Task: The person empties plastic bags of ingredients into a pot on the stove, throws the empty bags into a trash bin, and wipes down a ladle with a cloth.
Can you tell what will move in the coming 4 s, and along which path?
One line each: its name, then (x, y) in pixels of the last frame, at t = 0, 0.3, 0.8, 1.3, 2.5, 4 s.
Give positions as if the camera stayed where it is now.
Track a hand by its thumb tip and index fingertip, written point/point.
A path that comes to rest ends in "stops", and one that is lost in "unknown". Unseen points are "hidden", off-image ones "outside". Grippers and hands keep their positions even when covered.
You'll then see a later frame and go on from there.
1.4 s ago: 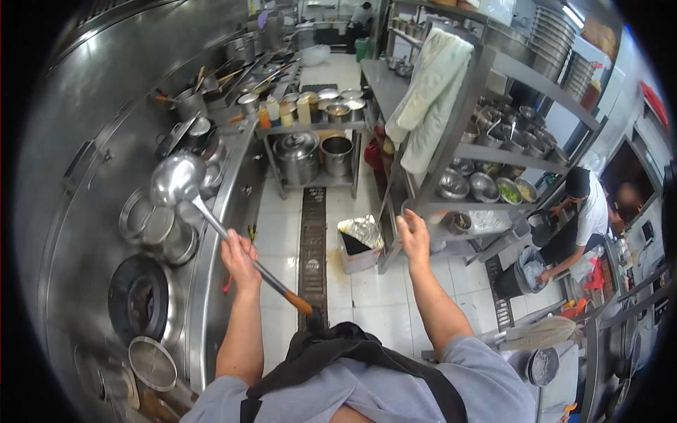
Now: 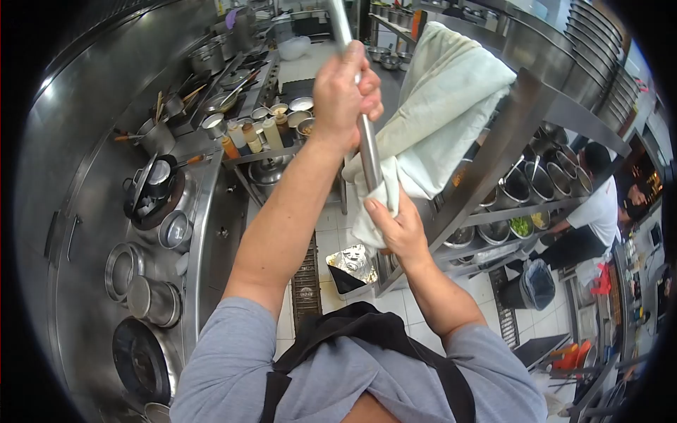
steel ladle with wooden handle: (355, 97) (362, 77) (334, 51) (393, 117) (388, 121) (276, 410)
pale green cloth: (436, 116) (444, 106) (447, 128) (456, 106) (417, 120) hidden
left hand: (353, 43)/(364, 64) (376, 86)/(383, 107) (340, 48)/(359, 69) (360, 216)/(360, 195) (358, 231)/(354, 223) (299, 412)/(301, 417)
right hand: (368, 200)/(374, 170) (370, 186)/(373, 151) (366, 222)/(370, 195) (379, 162)/(382, 143) (346, 181)/(349, 173) (259, 273)/(258, 270)

